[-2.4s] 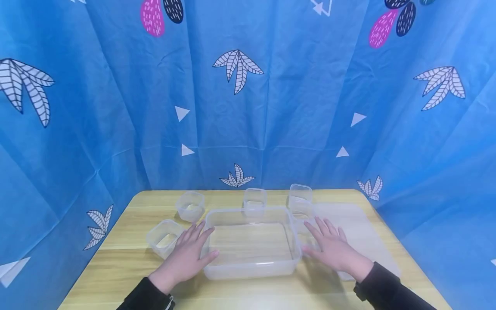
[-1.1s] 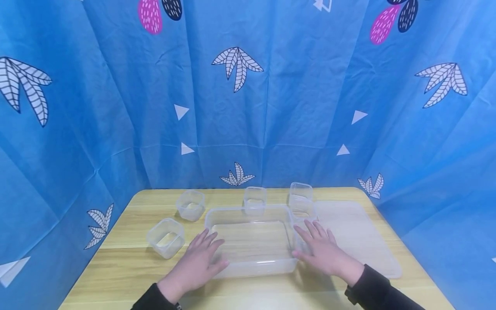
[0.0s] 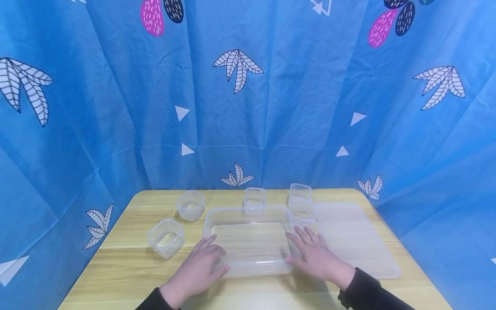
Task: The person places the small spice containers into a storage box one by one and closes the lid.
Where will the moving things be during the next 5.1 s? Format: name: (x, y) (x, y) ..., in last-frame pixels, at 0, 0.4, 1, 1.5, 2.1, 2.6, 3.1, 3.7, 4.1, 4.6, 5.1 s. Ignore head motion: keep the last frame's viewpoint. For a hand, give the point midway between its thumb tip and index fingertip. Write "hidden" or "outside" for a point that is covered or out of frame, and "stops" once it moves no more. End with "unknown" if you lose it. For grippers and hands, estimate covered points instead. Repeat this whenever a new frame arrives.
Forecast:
left hand: (222, 263) (222, 262) (223, 263) (223, 263) (224, 264) (223, 264) (224, 266) (223, 264) (217, 259) (203, 249) (184, 241)

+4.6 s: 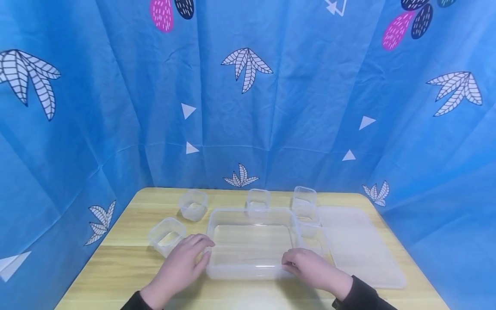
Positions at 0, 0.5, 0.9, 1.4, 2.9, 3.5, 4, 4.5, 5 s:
left hand: (207, 251) (187, 241) (177, 238) (167, 241) (161, 251) (164, 250) (165, 248) (166, 245) (171, 242)

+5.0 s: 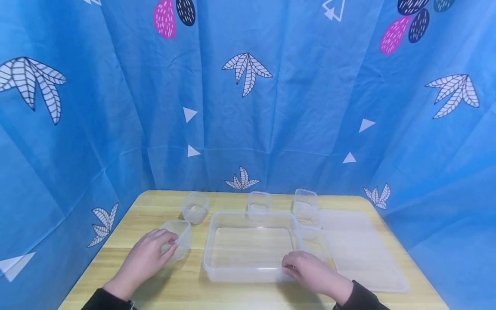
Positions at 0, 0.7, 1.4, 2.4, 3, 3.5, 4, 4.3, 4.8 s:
small clear plastic container: (175, 239) (179, 234) (187, 229) (196, 224) (203, 220) (212, 219) (219, 218) (223, 219) (228, 221)
left hand: (172, 244) (176, 239) (183, 234) (194, 229) (199, 225) (209, 226) (217, 225) (220, 226) (224, 228)

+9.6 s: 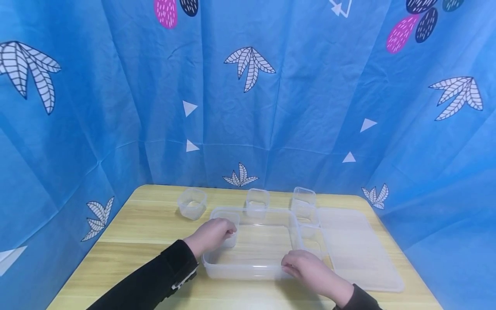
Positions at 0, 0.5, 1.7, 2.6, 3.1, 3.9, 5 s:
left hand: (228, 235) (229, 233) (226, 230) (203, 205) (194, 205) (189, 207) (188, 209)

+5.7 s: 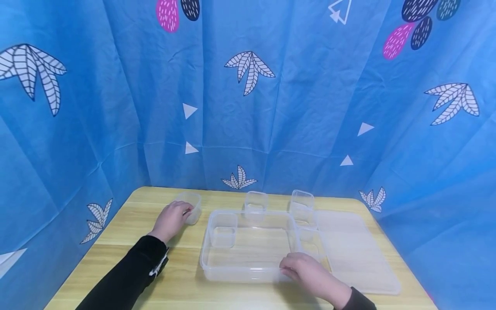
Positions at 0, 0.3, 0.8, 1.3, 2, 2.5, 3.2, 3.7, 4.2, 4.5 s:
small clear plastic container: (189, 208) (189, 208) (189, 208) (191, 205) (197, 202) (202, 201) (210, 199) (219, 201) (230, 206) (234, 209)
left hand: (186, 211) (186, 210) (186, 209) (188, 206) (194, 204) (198, 203) (206, 203) (216, 206) (225, 212) (230, 214)

